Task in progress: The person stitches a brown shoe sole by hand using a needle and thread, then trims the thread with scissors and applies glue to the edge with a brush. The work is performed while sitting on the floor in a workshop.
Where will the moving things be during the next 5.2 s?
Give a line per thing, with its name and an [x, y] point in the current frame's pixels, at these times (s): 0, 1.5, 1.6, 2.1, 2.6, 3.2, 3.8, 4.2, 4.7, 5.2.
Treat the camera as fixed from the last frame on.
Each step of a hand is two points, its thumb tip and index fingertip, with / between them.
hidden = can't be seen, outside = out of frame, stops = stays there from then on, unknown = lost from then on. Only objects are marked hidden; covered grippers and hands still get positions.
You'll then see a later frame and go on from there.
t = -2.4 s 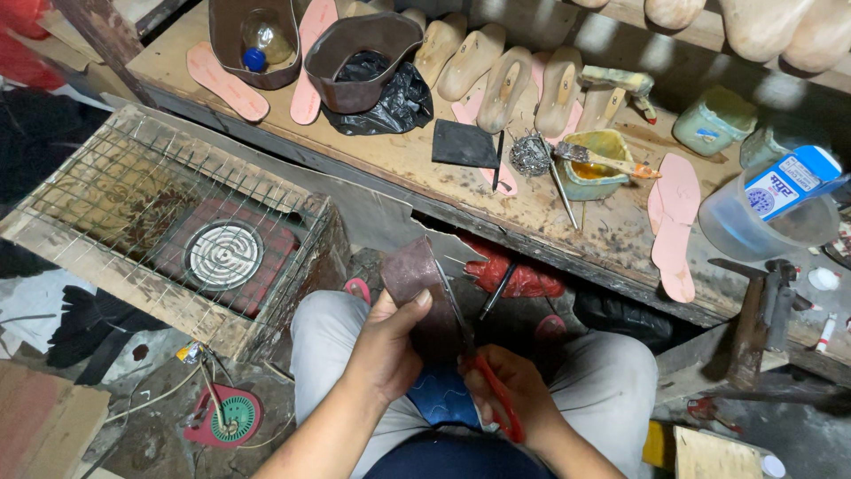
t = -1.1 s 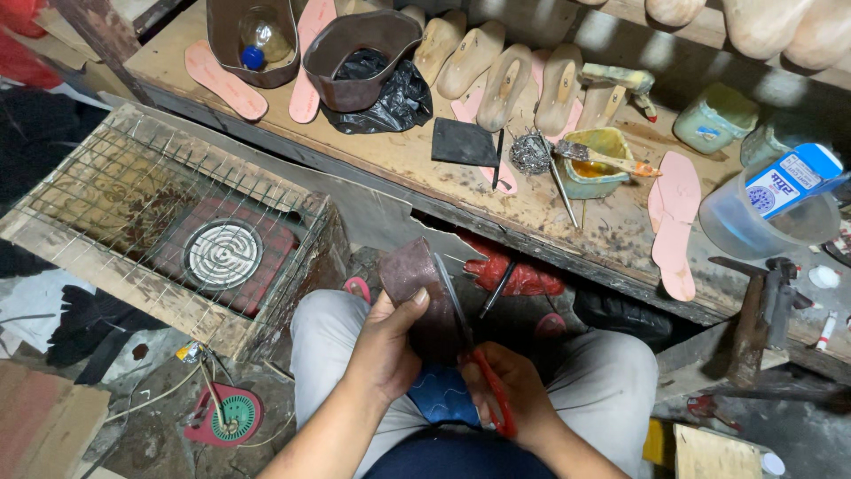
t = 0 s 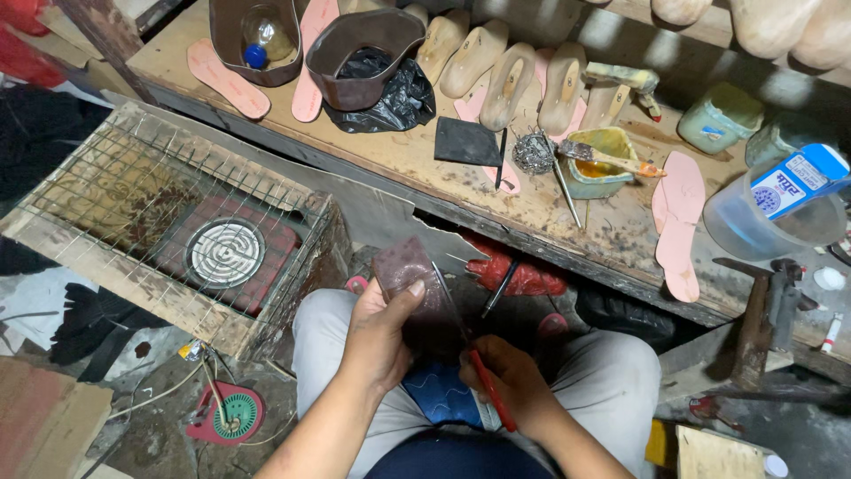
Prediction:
brown leather shoe upper: [415, 290] [419, 274] [399, 254] [372, 202] [373, 255] [414, 308] [411, 279] [397, 308] [429, 330] [372, 306]
red-handled scissors: [469, 349] [537, 274] [593, 256] [681, 215] [672, 231] [731, 223] stops
left hand: [420, 287]/[421, 258] [429, 311]/[439, 303] [418, 315]/[433, 301] [391, 266]/[415, 268] [406, 268]/[415, 258] [468, 296]/[462, 263] [450, 287]/[456, 251] [447, 254]/[457, 230] [440, 261]/[442, 238] [419, 258]/[426, 242]
right hand: [466, 369]/[464, 366] [514, 306]/[528, 280] [567, 266]/[590, 256] [655, 236]/[676, 247] [660, 251]/[685, 254] [484, 250]/[484, 242] [482, 212]/[471, 212] [455, 235]/[451, 228] [452, 255]/[460, 252] [604, 178]/[612, 181]

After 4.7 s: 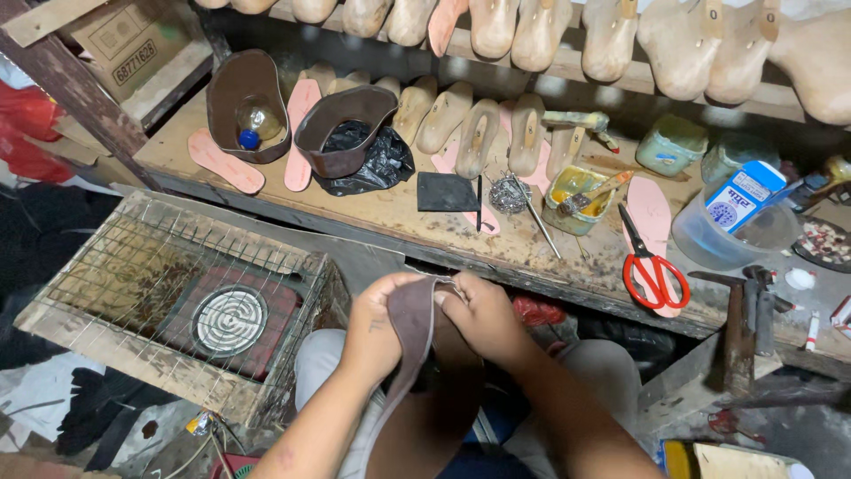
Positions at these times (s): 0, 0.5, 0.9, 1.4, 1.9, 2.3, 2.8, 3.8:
brown leather shoe upper: [425, 373] [369, 356] [333, 369] [318, 361] [324, 352] [331, 343] [334, 335] [387, 293]
orange-handled glue brush: [596, 192] [596, 192] [596, 183] [595, 169] [583, 182] [578, 195] [603, 206] [465, 264]
left hand: [428, 305]/[427, 284] [409, 305]/[414, 289] [405, 308]/[410, 290] [403, 318]/[407, 298] [410, 318]/[416, 298] [411, 314]/[416, 286] [403, 298]/[405, 265] [422, 295]/[422, 258]
right hand: [440, 298]/[448, 294] [569, 211]/[577, 213] [582, 190]/[604, 210] [586, 184]/[600, 180] [574, 192]/[590, 183] [567, 205]/[579, 196] [602, 213]/[608, 214] [468, 274]/[471, 254]

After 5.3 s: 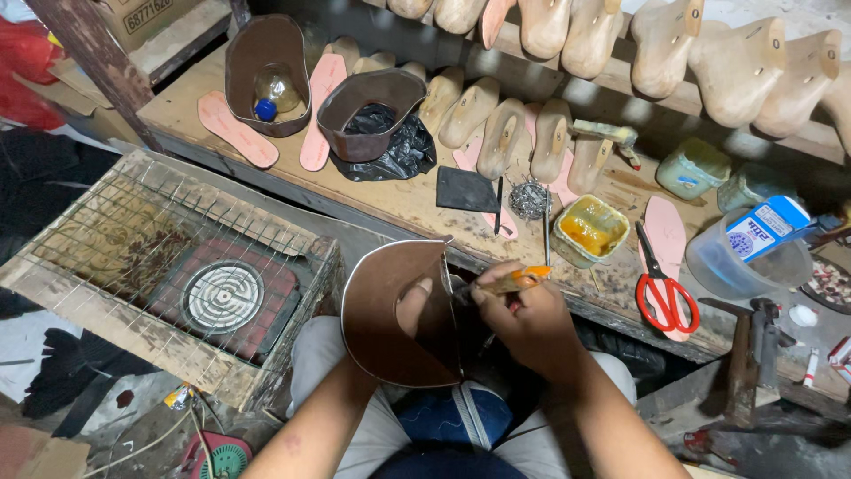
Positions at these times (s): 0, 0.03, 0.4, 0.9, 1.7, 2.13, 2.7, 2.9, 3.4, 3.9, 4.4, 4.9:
brown leather shoe upper: [394, 317] [394, 316] [413, 324] [429, 328] [400, 335] [452, 301] [504, 309] [453, 310] [451, 300] [453, 299] [460, 311] [456, 297]
orange-handled glue brush: [505, 282] [509, 281] [507, 278] [490, 292] [507, 281] [542, 290] [632, 236] [595, 224] [633, 242] [593, 272] [569, 274] [569, 289]
left hand: [444, 293]/[457, 262] [443, 289]/[456, 258] [433, 270]/[445, 240] [436, 274]/[452, 247] [440, 274]/[444, 260] [466, 242]/[470, 221] [499, 240]/[502, 230] [474, 245]/[482, 233] [476, 241]/[482, 230] [480, 235]/[492, 237] [487, 248]/[498, 234] [480, 241]/[485, 222]
right hand: [478, 296]/[483, 285] [480, 293]/[485, 281] [478, 287]/[482, 276] [468, 303]/[470, 287] [478, 288]/[485, 269] [516, 294]/[522, 282] [622, 237]/[632, 231] [585, 234]/[600, 228] [628, 239]/[627, 234] [567, 274]/[574, 260] [541, 280]/[550, 270] [544, 291]/[552, 276]

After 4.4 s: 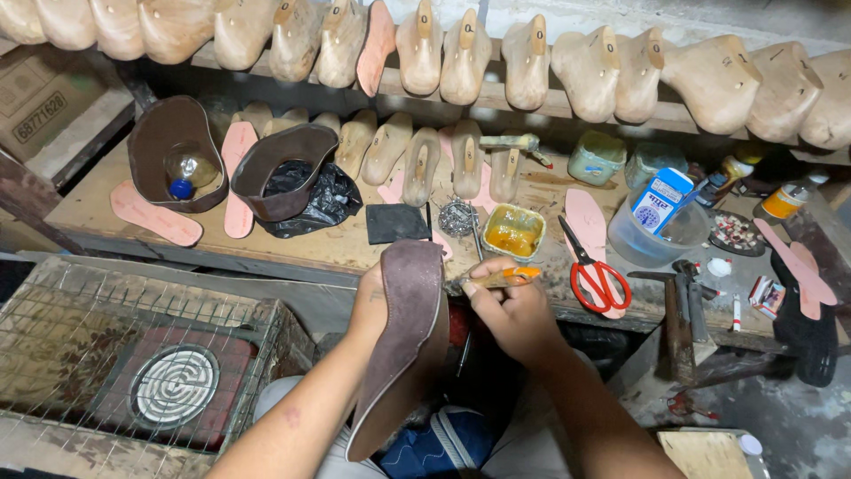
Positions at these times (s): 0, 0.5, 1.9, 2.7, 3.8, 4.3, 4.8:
brown leather shoe upper: [404, 339] [399, 326] [400, 323] [403, 327] [396, 326] [389, 320] [388, 329]
orange-handled glue brush: [495, 279] [497, 294] [505, 293] [488, 294] [534, 223] [533, 219] [480, 273]
left hand: [417, 273]/[425, 257] [411, 267]/[410, 249] [420, 296]/[427, 277] [409, 288]/[410, 285] [407, 303]/[397, 319] [396, 295]/[387, 306] [396, 303]/[395, 308]
right hand: [471, 292]/[477, 280] [476, 301]/[480, 286] [496, 295]/[481, 282] [472, 322]/[483, 284] [521, 225]/[525, 221] [524, 220]/[528, 216] [455, 281]/[457, 266]

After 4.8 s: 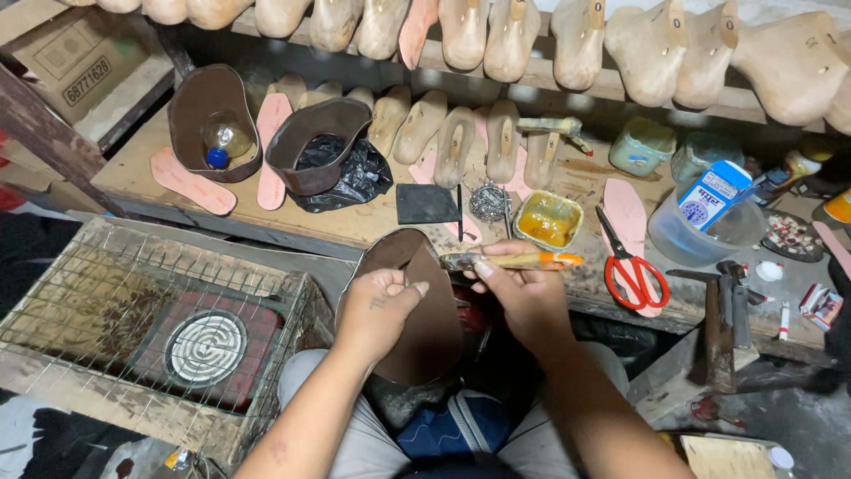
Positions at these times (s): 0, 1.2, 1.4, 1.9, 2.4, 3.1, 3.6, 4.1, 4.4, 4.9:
brown leather shoe upper: [415, 311] [401, 295] [394, 285] [400, 311] [390, 310] [394, 314] [389, 318] stops
orange-handled glue brush: [513, 261] [493, 288] [516, 292] [481, 274] [500, 257] [496, 267] [513, 271] [514, 283] [520, 281] [521, 287]
left hand: [424, 285]/[423, 291] [403, 270]/[405, 269] [385, 261]/[389, 262] [413, 281]/[426, 284] [401, 282]/[412, 273] [401, 293]/[414, 279] [401, 310]/[403, 276] [392, 305]/[392, 269] stops
right hand: [486, 268]/[489, 252] [466, 301]/[465, 289] [484, 291]/[486, 274] [463, 287]/[473, 250] [478, 259]/[465, 249] [470, 272]/[459, 264] [488, 277]/[475, 268] [485, 285]/[474, 276] [490, 284]/[481, 273] [496, 289]/[485, 275]

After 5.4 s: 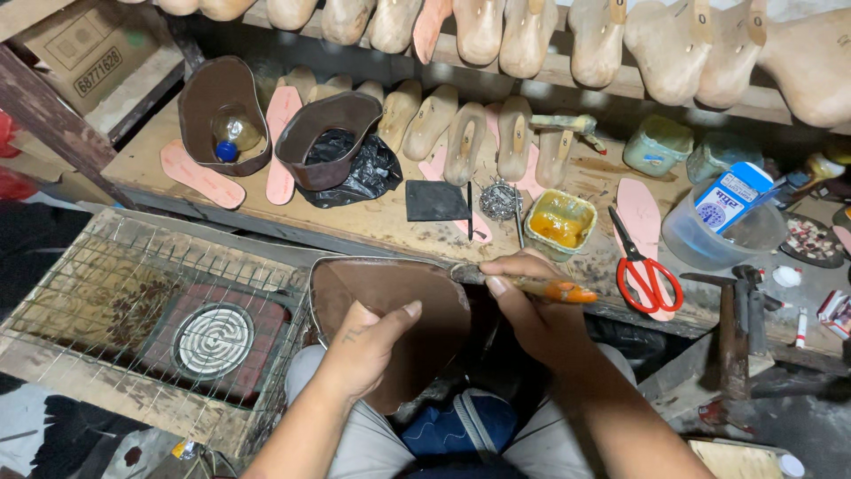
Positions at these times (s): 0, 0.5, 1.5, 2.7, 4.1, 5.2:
brown leather shoe upper: [399, 322] [374, 297] [395, 295] [393, 298] [381, 290] [394, 281]
orange-handled glue brush: [527, 283] [608, 205] [591, 245] [519, 297] [516, 325] [487, 276]
left hand: [413, 309]/[426, 283] [403, 299]/[408, 272] [422, 294]/[429, 274] [420, 296]/[425, 271] [407, 276]/[411, 257] [414, 269]/[418, 254]
right hand: [498, 283]/[489, 272] [581, 205]/[580, 202] [567, 243]/[558, 242] [495, 301]/[492, 289] [480, 316]/[482, 294] [445, 314]/[496, 248]

